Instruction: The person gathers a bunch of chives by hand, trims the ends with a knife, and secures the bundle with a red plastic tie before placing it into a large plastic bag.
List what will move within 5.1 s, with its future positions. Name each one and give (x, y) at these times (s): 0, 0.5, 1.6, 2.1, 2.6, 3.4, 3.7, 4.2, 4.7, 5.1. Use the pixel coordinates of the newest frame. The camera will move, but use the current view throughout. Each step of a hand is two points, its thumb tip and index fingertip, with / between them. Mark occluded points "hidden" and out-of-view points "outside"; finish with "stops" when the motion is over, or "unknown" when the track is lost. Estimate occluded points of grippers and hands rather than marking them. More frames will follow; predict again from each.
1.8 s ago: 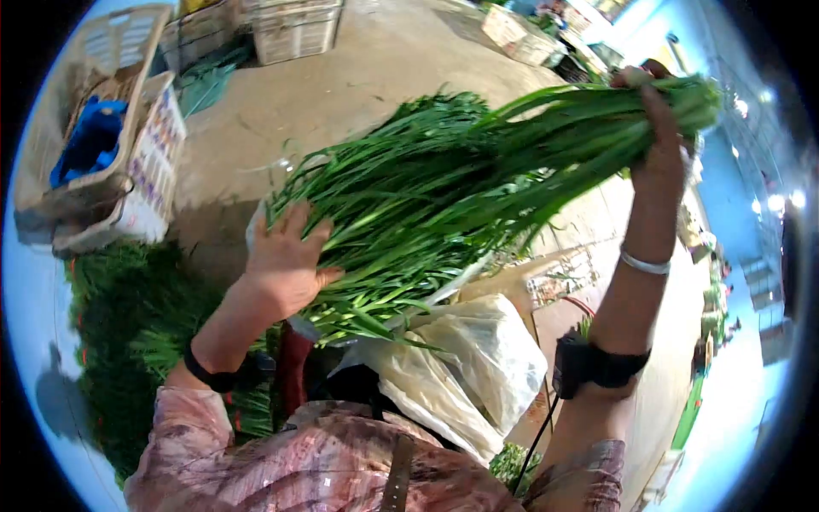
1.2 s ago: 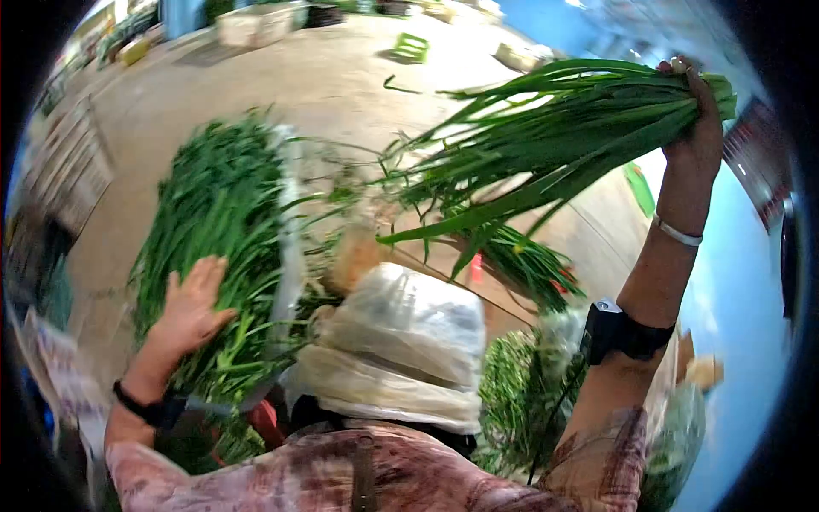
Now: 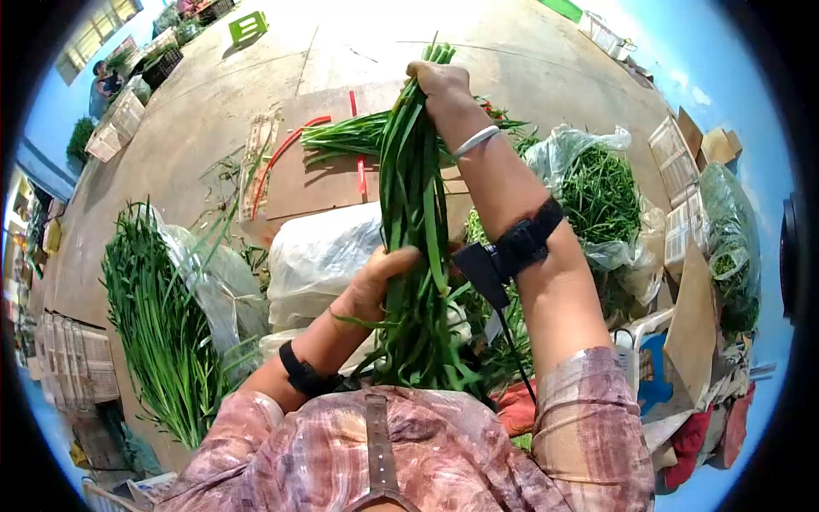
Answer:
bunch of green chives: (415, 211) (426, 210) (414, 235) (413, 241) (405, 217) (402, 241) (399, 239) stops
left hand: (404, 245)/(442, 233) (391, 280)/(429, 259) (344, 296)/(366, 273) (342, 299)/(361, 279) (337, 284)/(354, 263) (345, 296)/(356, 281) stops
right hand: (407, 62)/(413, 72) (505, 104)/(483, 110) (563, 204)/(533, 199) (583, 214)/(569, 217) (510, 233)/(510, 236) (482, 237)/(477, 232) (498, 236)/(498, 239) (513, 232)/(517, 216) (502, 248)/(501, 237) (595, 237)/(592, 234)

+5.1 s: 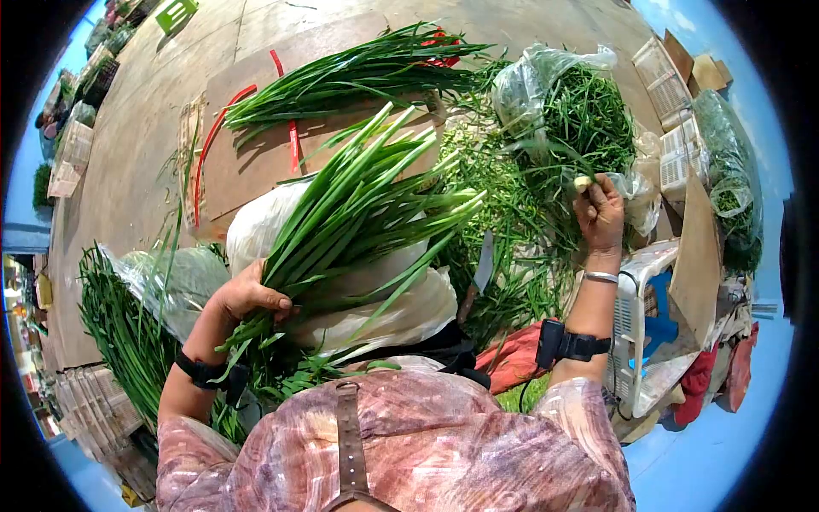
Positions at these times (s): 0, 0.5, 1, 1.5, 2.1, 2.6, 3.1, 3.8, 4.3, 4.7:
bunch of green chives: (339, 220) (338, 223) (330, 230) (322, 211) (327, 212) (329, 210) (328, 208) (329, 213) stops
left hand: (289, 304)/(305, 277) (287, 302)/(297, 270) (273, 278)/(271, 229) (260, 259)/(258, 210) (271, 261)/(271, 210) stops
right hand: (590, 181)/(587, 178) (452, 193)/(449, 183) (478, 180)/(476, 171) (436, 203)/(438, 194) (422, 222)/(424, 212) (493, 197)/(488, 201) (445, 192)/(445, 185) (460, 161)/(460, 149) (474, 174)/(474, 177) (414, 188)/(419, 172)

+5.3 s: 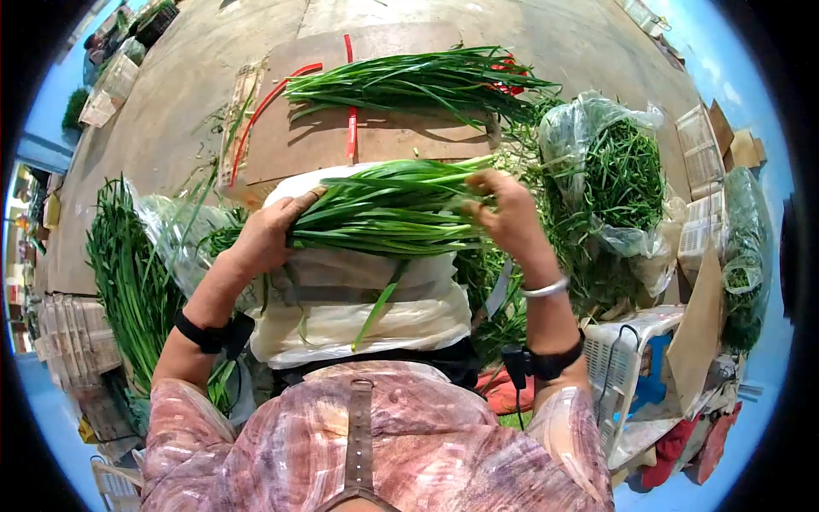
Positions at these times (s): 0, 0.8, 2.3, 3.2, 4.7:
bunch of green chives: (374, 211) (373, 213) (348, 254) (322, 246) (510, 208)
left hand: (302, 233)/(323, 184) (294, 235)/(317, 181) (280, 241)/(305, 218) (289, 228)/(316, 189) (460, 297)/(459, 245)
right hand: (472, 198)/(480, 182) (524, 226)/(534, 206) (460, 209)/(463, 200) (431, 259)/(455, 168) (550, 153)/(535, 139)

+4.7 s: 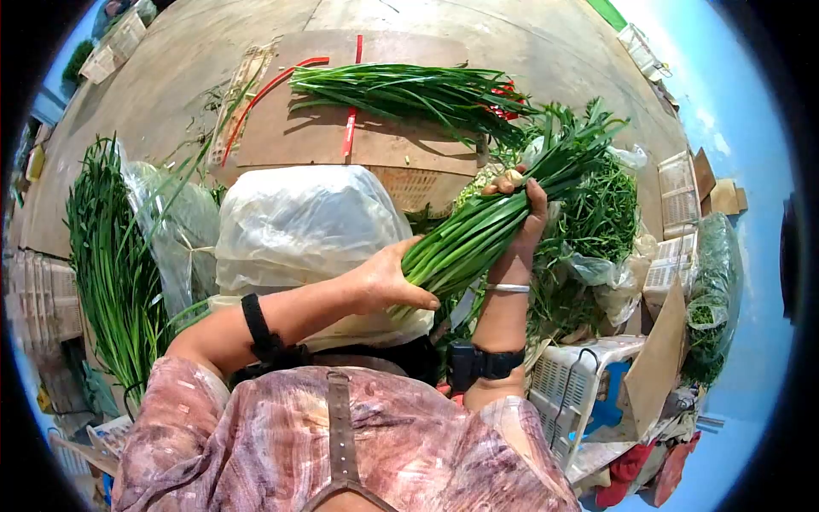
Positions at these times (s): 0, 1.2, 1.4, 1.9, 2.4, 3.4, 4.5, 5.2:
bunch of green chives: (493, 224) (447, 252) (413, 262) (379, 256) (395, 169) (369, 87) (369, 86) (278, 153)
left hand: (436, 302)/(438, 254) (396, 302)/(388, 303) (384, 304)/(377, 306) (300, 299)/(298, 296) (328, 163)/(342, 180) (333, 92)/(344, 104) (323, 106)/(321, 105) (146, 448)/(136, 438)
right hand: (537, 179)/(524, 165) (612, 265)/(629, 248) (478, 309)/(513, 224) (331, 267)/(316, 222) (399, 143)/(385, 125) (362, 75)/(353, 57) (352, 49)/(354, 28) (140, 337)/(129, 325)

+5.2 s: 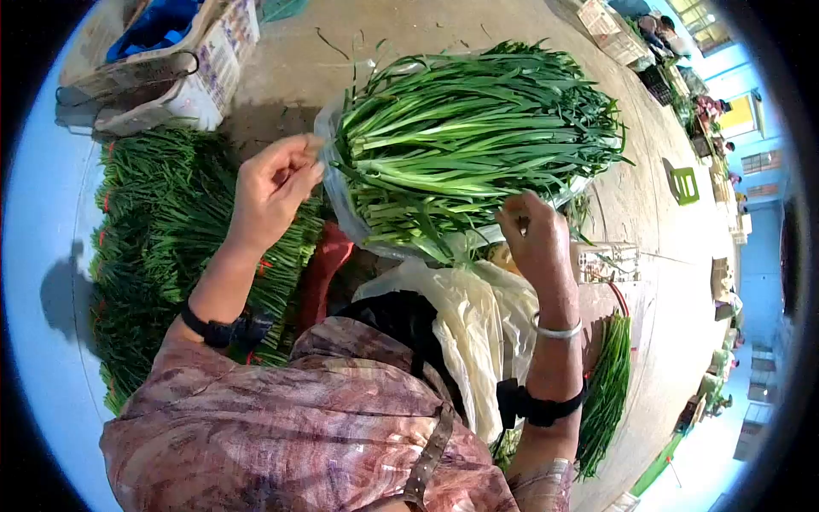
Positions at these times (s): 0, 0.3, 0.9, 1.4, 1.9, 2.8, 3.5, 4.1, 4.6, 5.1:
bunch of green chives: hidden hidden (447, 168) (430, 159) (421, 159) (426, 154) (423, 173) (492, 159) (470, 137) (456, 137)
left hand: (331, 172)/(338, 145) (354, 187)/(332, 136) (379, 181)/(370, 113) (382, 182)/(391, 115) (383, 165)/(393, 102) (389, 202)/(372, 134) (360, 157)/(366, 109) (384, 173)/(412, 137) (447, 154)/(455, 92) (436, 141)/(410, 60)
right hand: (498, 218)/(510, 203) (439, 222)/(462, 159) (440, 192)/(441, 182) (420, 180)/(414, 161) (402, 194)/(417, 100) (423, 163)/(417, 123) (410, 192)/(406, 147) (460, 155)/(469, 125) (449, 146)/(460, 99) (442, 157)/(444, 95)

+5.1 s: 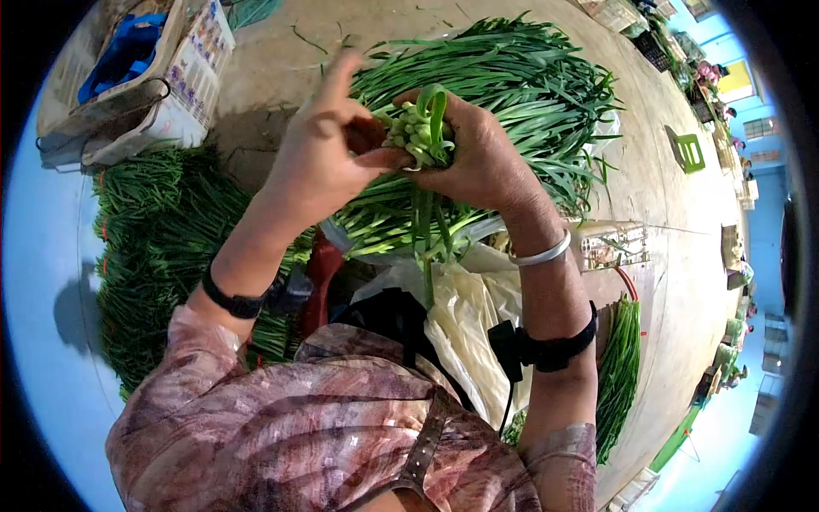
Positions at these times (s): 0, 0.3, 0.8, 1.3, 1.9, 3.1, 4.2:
bunch of green chives: (422, 143) (427, 143) (430, 146) (440, 175) (480, 172) (649, 238) (648, 238)
left hand: (399, 152)/(358, 64) (426, 255)/(441, 189) (369, 186)/(367, 131) (412, 179)/(418, 113) (415, 151)/(376, 49) (440, 228)/(464, 124) (708, 318)/(719, 225)
right hand: (410, 167)/(405, 96) (410, 154)/(416, 112) (417, 170)/(432, 126) (411, 205)/(434, 129) (452, 184)/(461, 151) (716, 249)/(721, 224) (697, 288)/(712, 256)

